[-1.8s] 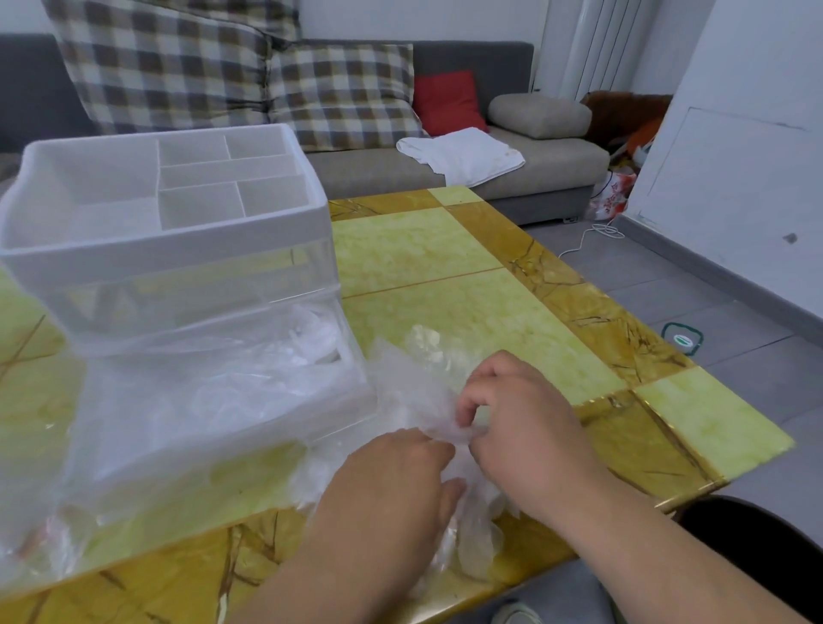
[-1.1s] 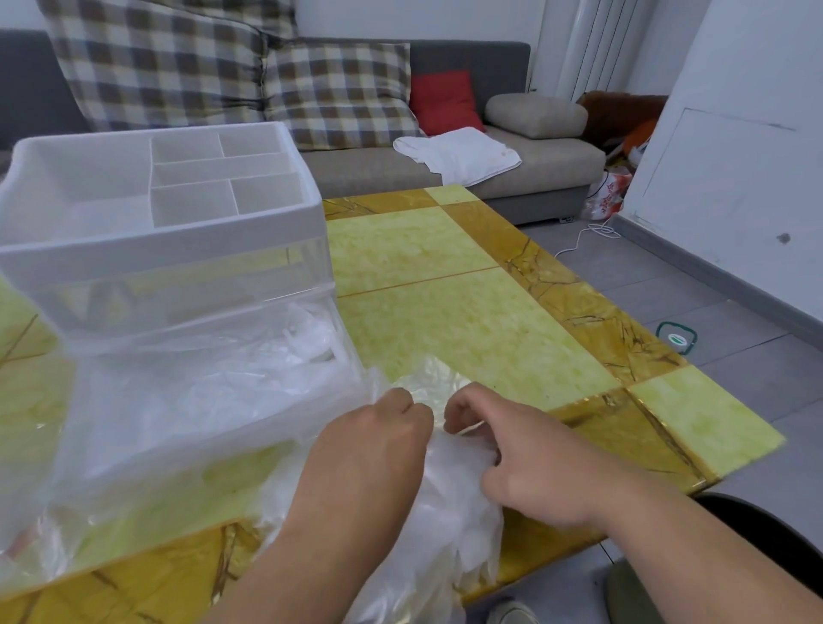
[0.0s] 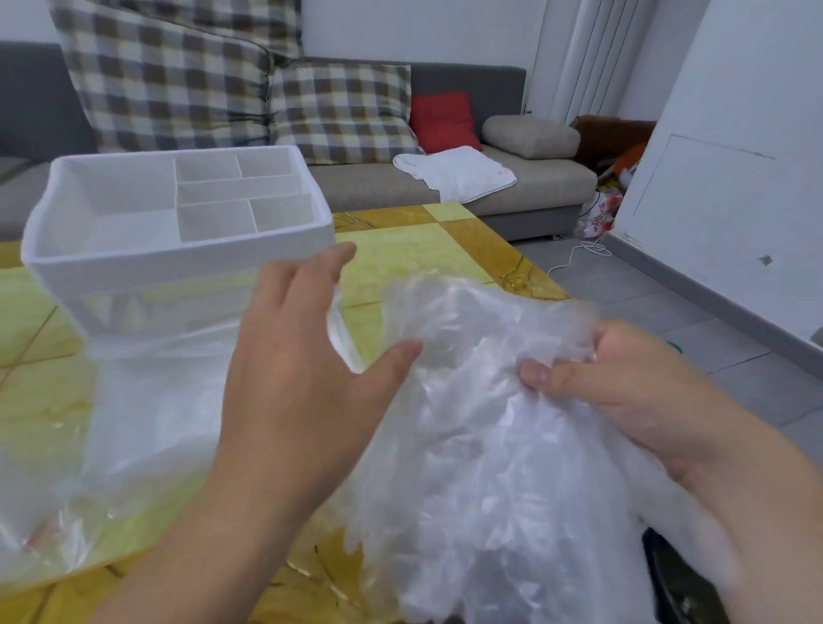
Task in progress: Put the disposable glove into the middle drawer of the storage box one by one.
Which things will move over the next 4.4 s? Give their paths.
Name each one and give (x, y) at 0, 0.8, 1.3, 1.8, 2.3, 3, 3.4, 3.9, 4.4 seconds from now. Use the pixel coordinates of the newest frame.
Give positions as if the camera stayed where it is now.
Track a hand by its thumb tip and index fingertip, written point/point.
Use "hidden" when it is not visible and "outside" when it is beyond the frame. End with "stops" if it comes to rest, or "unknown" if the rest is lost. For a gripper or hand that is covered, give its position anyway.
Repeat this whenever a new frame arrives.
bunch of clear disposable gloves: (495, 450) (428, 474) (426, 463) (424, 473) (429, 465) (393, 426) (331, 468) (238, 334) (206, 370)
left hand: (430, 347)/(365, 248) (408, 389)/(407, 391) (365, 345)/(392, 375) (403, 385)/(404, 382) (398, 385)/(400, 379) (293, 303)/(252, 207) (284, 373)/(273, 390) (172, 312)/(142, 354) (124, 354)/(106, 391)
right hand: (508, 387)/(509, 364) (467, 348)/(462, 364) (476, 356)/(462, 365) (456, 347)/(450, 345) (466, 344)/(461, 361) (389, 347)/(386, 339) (342, 390)/(347, 396) (287, 336)/(279, 349) (267, 390)/(235, 361)

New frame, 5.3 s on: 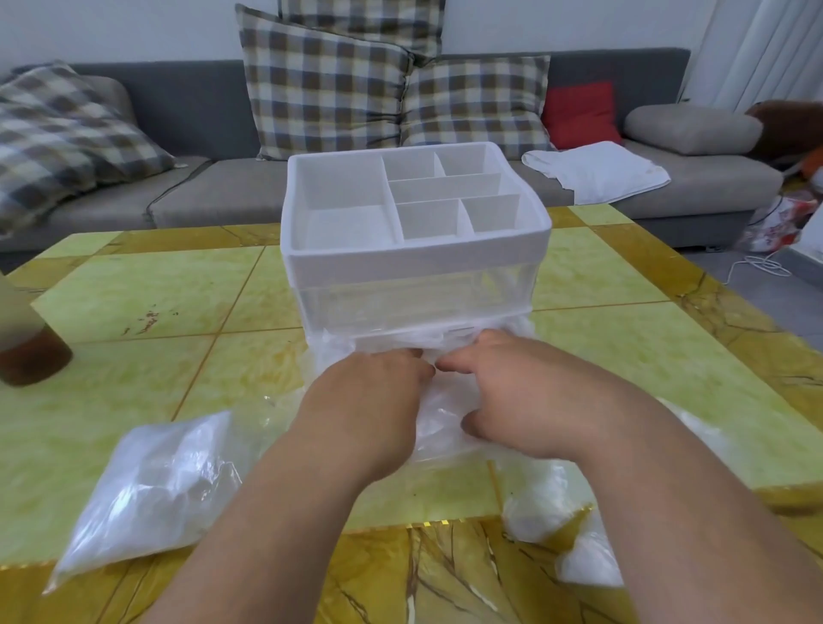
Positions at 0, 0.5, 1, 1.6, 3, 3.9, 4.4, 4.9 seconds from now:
bunch of clear disposable gloves: (440, 399) (433, 394) (451, 389) (468, 396) (460, 383) (423, 380) stops
single clear disposable glove: (566, 489) (566, 489) (566, 489) (566, 489) (566, 489) (665, 475) (694, 488) outside
left hand: (398, 397)/(442, 367) (376, 382)/(372, 383) (382, 402)/(386, 362) (474, 422)/(473, 366) (442, 387)/(449, 341) (631, 535)/(641, 508) (637, 548)/(640, 517) (742, 462)/(745, 367)
right hand: (464, 404)/(423, 358) (458, 403)/(420, 342) (497, 337)/(475, 333) (541, 425)/(461, 391) (498, 360)/(474, 346) (653, 454)/(672, 449) (698, 454)/(700, 434) (739, 460)/(739, 476)

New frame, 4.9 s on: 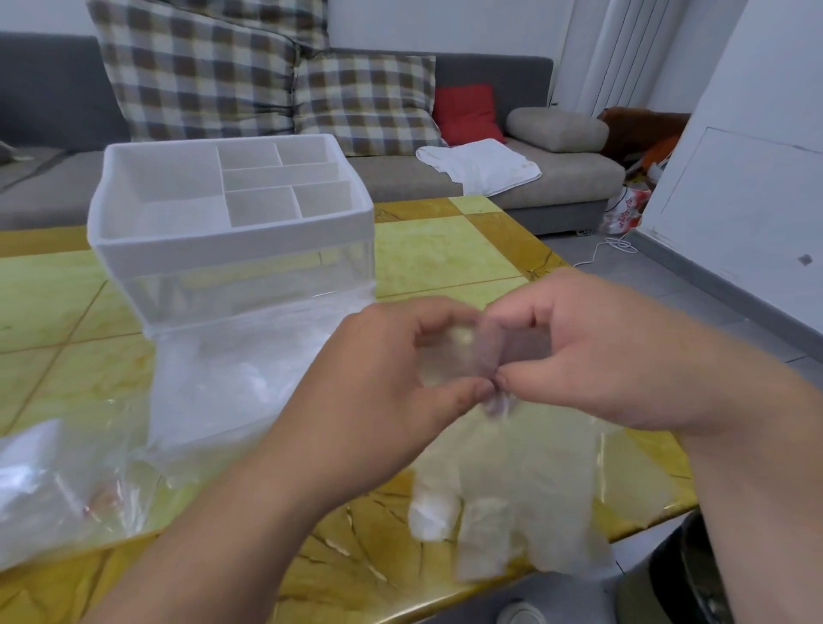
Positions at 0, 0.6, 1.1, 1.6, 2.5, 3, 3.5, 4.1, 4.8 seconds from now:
single clear disposable glove: (521, 457) (412, 377) (289, 288) (244, 341) (286, 368) (285, 371) (300, 364) stops
left hand: (490, 384)/(492, 311) (367, 340)/(362, 318) (244, 269)/(250, 266) (169, 325)/(171, 360) (241, 375)/(281, 341) (241, 362)/(265, 324) (218, 379)/(246, 354) (217, 375)/(244, 343) (270, 377)/(287, 334)
right hand: (489, 383)/(478, 393) (478, 319)/(459, 315) (345, 230)/(317, 197) (335, 348)/(300, 349) (330, 333)/(308, 332) (320, 368)/(263, 335) (341, 312)/(306, 307) (394, 381)/(341, 372) (329, 365)/(309, 341)

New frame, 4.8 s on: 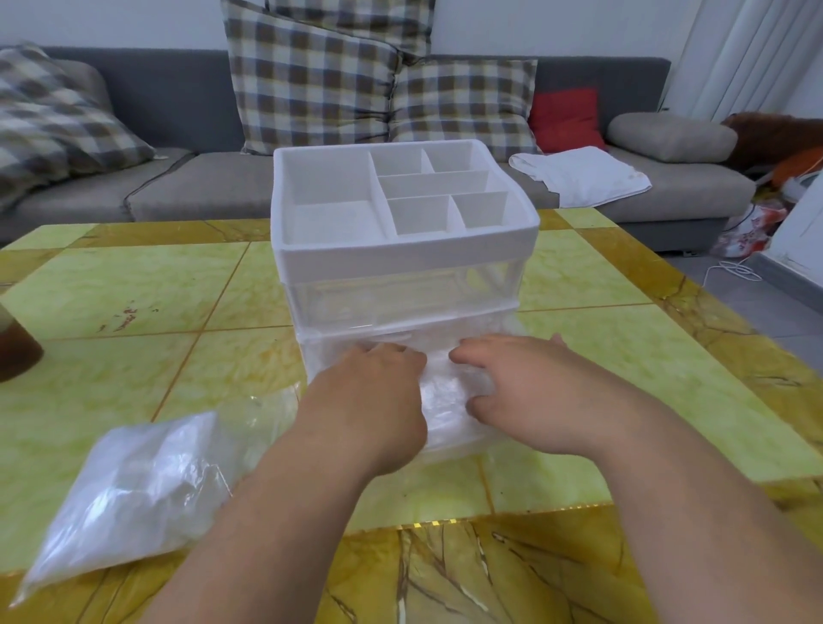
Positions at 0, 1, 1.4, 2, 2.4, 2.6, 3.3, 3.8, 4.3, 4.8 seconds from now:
single clear disposable glove: (441, 386) (398, 408) (398, 408) (398, 408) (398, 408) (398, 408) (398, 408) hidden hidden hidden
clear zip bag of gloves: (148, 486) (148, 486) (203, 468) (201, 561) (240, 546) (263, 550) (240, 516) (221, 513) stops
folded wad of disposable gloves: hidden hidden hidden hidden hidden (253, 547) (384, 530) (666, 510) (713, 487) (711, 503)
left hand: (408, 395)/(422, 351) (212, 434)/(243, 324) (151, 526)/(186, 390) (163, 599)/(219, 456) (235, 593)/(267, 461) (250, 604)/(275, 481) (201, 562)/(224, 422) outside/(666, 426) (713, 539)/(747, 463) (773, 480)/(660, 403)
right hand: (472, 392)/(446, 361) (434, 478)/(409, 494) (331, 535)/(283, 489) (312, 567)/(290, 558) (276, 533)/(277, 543) (244, 526)/(275, 548) (421, 491)/(422, 493) (668, 408)/(636, 435) (728, 472)/(697, 460) (732, 482)/(726, 471)

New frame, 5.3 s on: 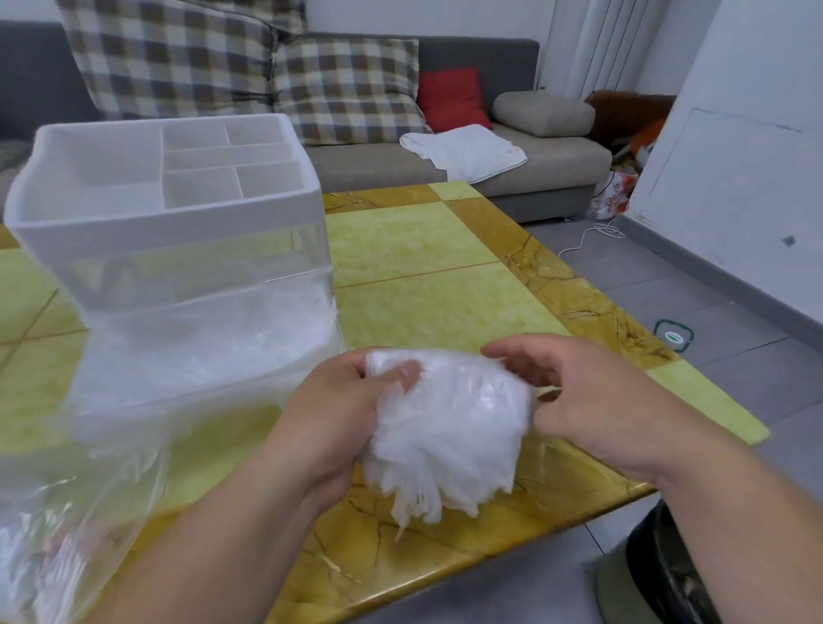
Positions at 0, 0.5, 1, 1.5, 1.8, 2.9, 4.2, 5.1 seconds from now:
folded wad of disposable gloves: (446, 427) (478, 433) (500, 405) (500, 439) (474, 441) (501, 383) (489, 394) (479, 400)
left hand: (416, 366)/(424, 377) (457, 430)/(460, 374) (444, 368)/(457, 349) (441, 407)/(468, 371) (430, 390)/(441, 402) (349, 290)/(351, 265) (385, 397)/(427, 364) (434, 442)/(439, 433)
right hand: (512, 425)/(471, 362) (488, 387)/(485, 392) (525, 371)/(497, 351) (519, 396)/(485, 376) (486, 395)/(464, 369) (541, 380)/(530, 380) (525, 377)/(526, 367) (524, 379)/(509, 339)

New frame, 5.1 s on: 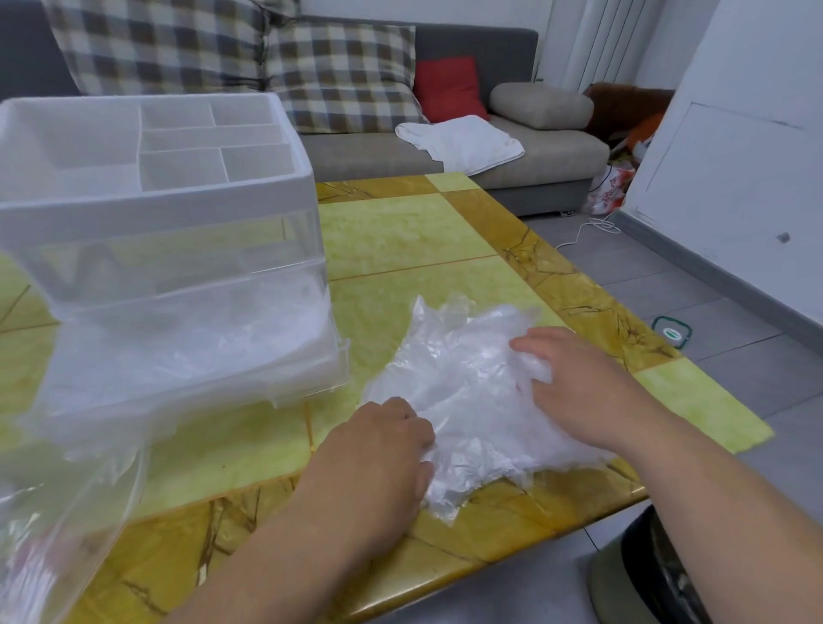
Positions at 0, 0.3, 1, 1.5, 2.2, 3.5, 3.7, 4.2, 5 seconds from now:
folded wad of disposable gloves: (478, 399) (485, 398) (481, 402) (470, 403) (468, 405) (481, 457) (482, 460) (482, 457) (485, 465)
left hand: (432, 443)/(437, 433) (431, 446)/(437, 426) (427, 444)/(431, 428) (431, 444)/(429, 436) (403, 498)/(413, 446) (418, 455)/(435, 455) (419, 445)/(434, 445) (420, 449)/(431, 451) (434, 451)/(435, 432)
right hand: (525, 377)/(509, 335) (551, 318)/(532, 302) (540, 325)/(520, 317) (505, 391)/(494, 369) (475, 393)/(480, 329) (479, 348)/(480, 306) (486, 353)/(479, 356) (487, 375)/(466, 351) (474, 385)/(510, 387)

